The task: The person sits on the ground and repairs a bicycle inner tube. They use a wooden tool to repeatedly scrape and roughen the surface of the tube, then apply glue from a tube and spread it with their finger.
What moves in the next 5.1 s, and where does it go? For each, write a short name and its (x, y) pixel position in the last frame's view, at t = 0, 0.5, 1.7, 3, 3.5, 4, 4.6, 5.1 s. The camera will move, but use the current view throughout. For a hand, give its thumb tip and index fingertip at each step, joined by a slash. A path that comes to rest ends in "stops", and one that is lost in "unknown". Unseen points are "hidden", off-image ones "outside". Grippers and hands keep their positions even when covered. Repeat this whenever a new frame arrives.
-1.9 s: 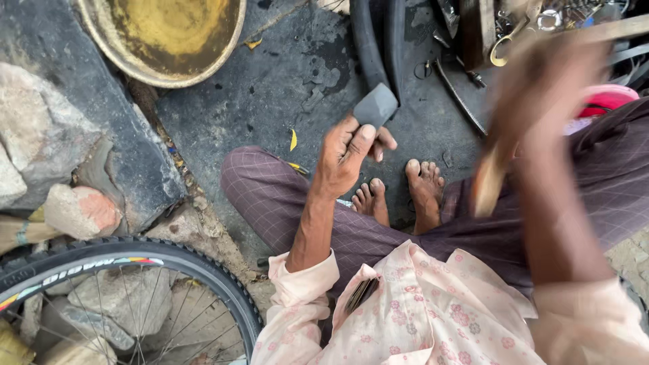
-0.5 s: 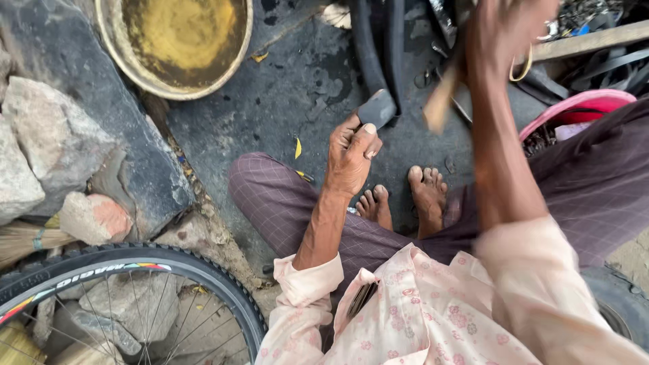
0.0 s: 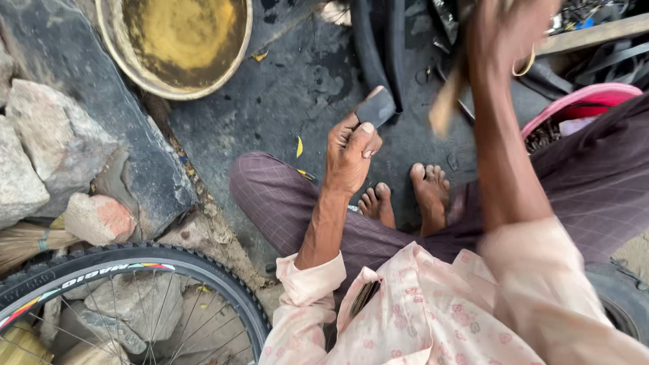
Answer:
small dark rubber patch: (376, 107) (378, 109) hidden (386, 112) (389, 120) (386, 113) (381, 112) (377, 110)
wooden scraping tool: (469, 43) (468, 44) (416, 164) (438, 36) (437, 40) (435, 41) (541, 71) (465, 44)
left hand: (370, 125)/(381, 101) (373, 127)/(383, 95) (382, 129)/(393, 126) (382, 132)/(392, 125) (384, 136)/(396, 111) (385, 133)/(397, 122) (374, 129)/(388, 124) (377, 124)/(386, 109)
right hand: (476, 18)/(489, 10) (470, 25)/(492, 7) (410, 126)/(418, 94) (446, 17)/(466, 11) (442, 10)/(454, 16) (434, 5)/(450, 9) (528, 42)/(544, 27) (457, 15)/(462, 20)

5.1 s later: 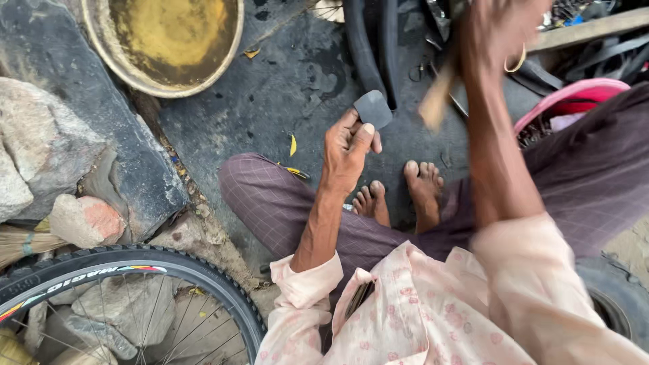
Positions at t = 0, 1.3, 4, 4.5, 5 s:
small dark rubber patch: (373, 109) hidden (386, 130) (386, 124) (385, 119)
wooden scraping tool: (461, 43) (416, 107) (413, 64) (410, 70) (411, 77)
left hand: (373, 125)/(382, 109) (388, 140)/(397, 112) (388, 146)/(399, 123) (391, 146)/(402, 131) (384, 133)/(393, 134)
right hand: (454, 13)/(458, 18) (407, 82)/(418, 59) (411, 43)/(426, 33) (414, 57)/(421, 28) (407, 54)/(421, 39)

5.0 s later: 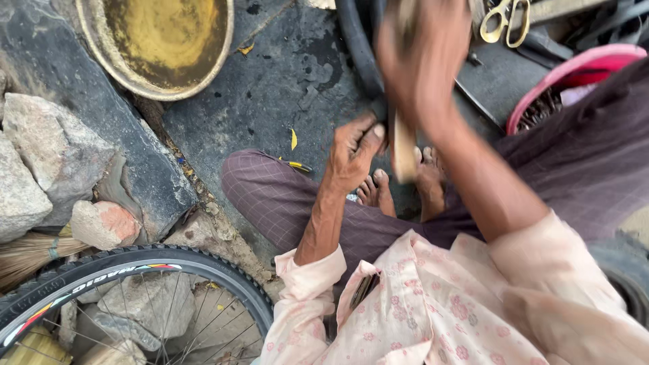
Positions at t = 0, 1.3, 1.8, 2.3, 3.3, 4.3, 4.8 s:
wooden scraping tool: (404, 66) (461, 89) (478, 89) (445, 82) hidden (438, 17) (434, 20)
left hand: (378, 125)/(388, 125) (376, 121)/(384, 89) (375, 119)/(386, 98) (387, 123)/(392, 108) (371, 130)/(379, 121) (372, 124)/(383, 95) (376, 125)/(389, 102)
right hand: (399, 42)/(412, 25) (470, 38)/(478, 20) (475, 45)/(485, 39) (453, 12)/(460, 12) unknown

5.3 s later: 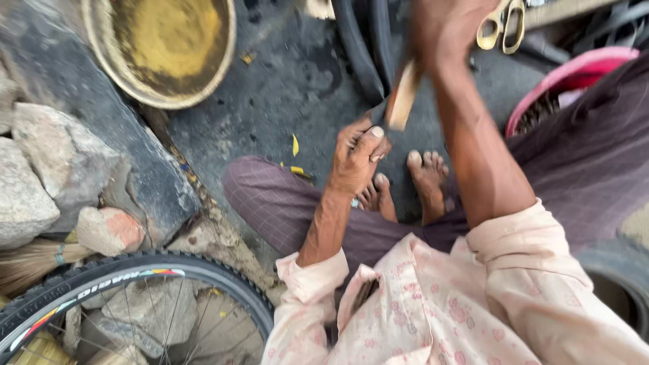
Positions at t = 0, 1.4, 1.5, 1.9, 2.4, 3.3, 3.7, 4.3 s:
small dark rubber patch: (379, 115) (382, 112) (382, 112) hidden hidden (369, 103) (374, 103) (369, 101)
wooden scraping tool: (419, 39) (399, 117) (405, 59) (392, 126) (392, 135) (438, 109) (464, 106) (505, 101)
left hand: (378, 128)/(392, 118) (375, 127)/(384, 129) (381, 132)/(388, 136) (372, 129)/(380, 119) (365, 129)/(377, 120) (363, 122)/(375, 103) (381, 123)/(391, 114) (364, 126)/(377, 117)
right hand: (429, 9)/outside (387, 96)/(391, 76) (402, 26)/(417, 21) (382, 106)/(385, 76) (390, 112)/(396, 86) (426, 84)/(434, 59) unknown

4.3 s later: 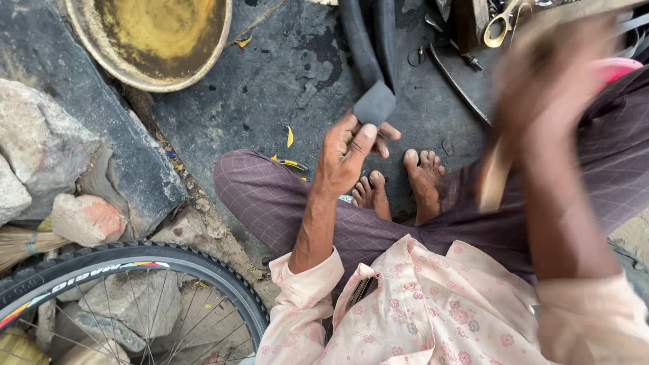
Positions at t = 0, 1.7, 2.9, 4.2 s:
small dark rubber patch: (374, 104) (367, 102) (377, 128) (372, 102)
wooden scraping tool: (512, 112) (417, 161) (405, 79) (452, 91)
left hand: (368, 130)/(381, 121) (374, 121)/(381, 131) (374, 145)/(386, 140) (362, 126)/(371, 101)
right hand: (495, 70)/(549, 23) (410, 127)/(414, 105) (397, 34)/(413, 19) (449, 46)/(466, 18)

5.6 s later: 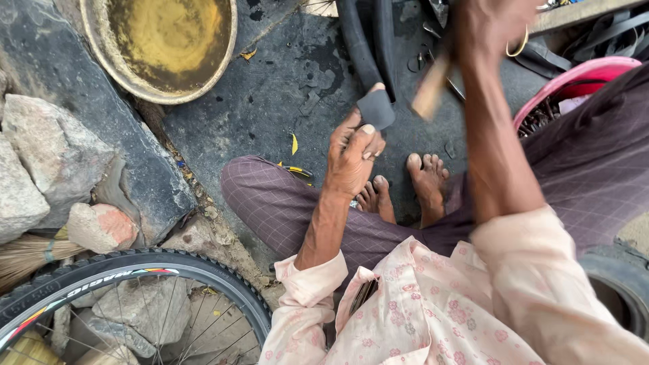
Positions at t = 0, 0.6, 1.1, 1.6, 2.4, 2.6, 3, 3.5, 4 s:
small dark rubber patch: (376, 109) (377, 108) (377, 109) (369, 113) (367, 121) (378, 111) (378, 115) (377, 121) (376, 128)
wooden scraping tool: (458, 30) (429, 94) (543, 70) (453, 39) (395, 116) (442, 18) (398, 88) (394, 110) (410, 115)
left hand: (370, 128)/(379, 101) (386, 131)/(386, 126) (366, 130)/(383, 114) (366, 132)/(375, 115) (368, 132)/(380, 111) (370, 131)/(380, 99) (381, 134)/(394, 103) (369, 128)/(379, 130) (383, 134)/(389, 126)
right hand: outside (419, 45)/(426, 28) (478, 69)/(481, 32) (465, 20)/(480, 5) (389, 97)/(395, 74) (447, 4)/outside (393, 69)/(400, 56) (388, 89)/(395, 66) (400, 106)/(392, 81)

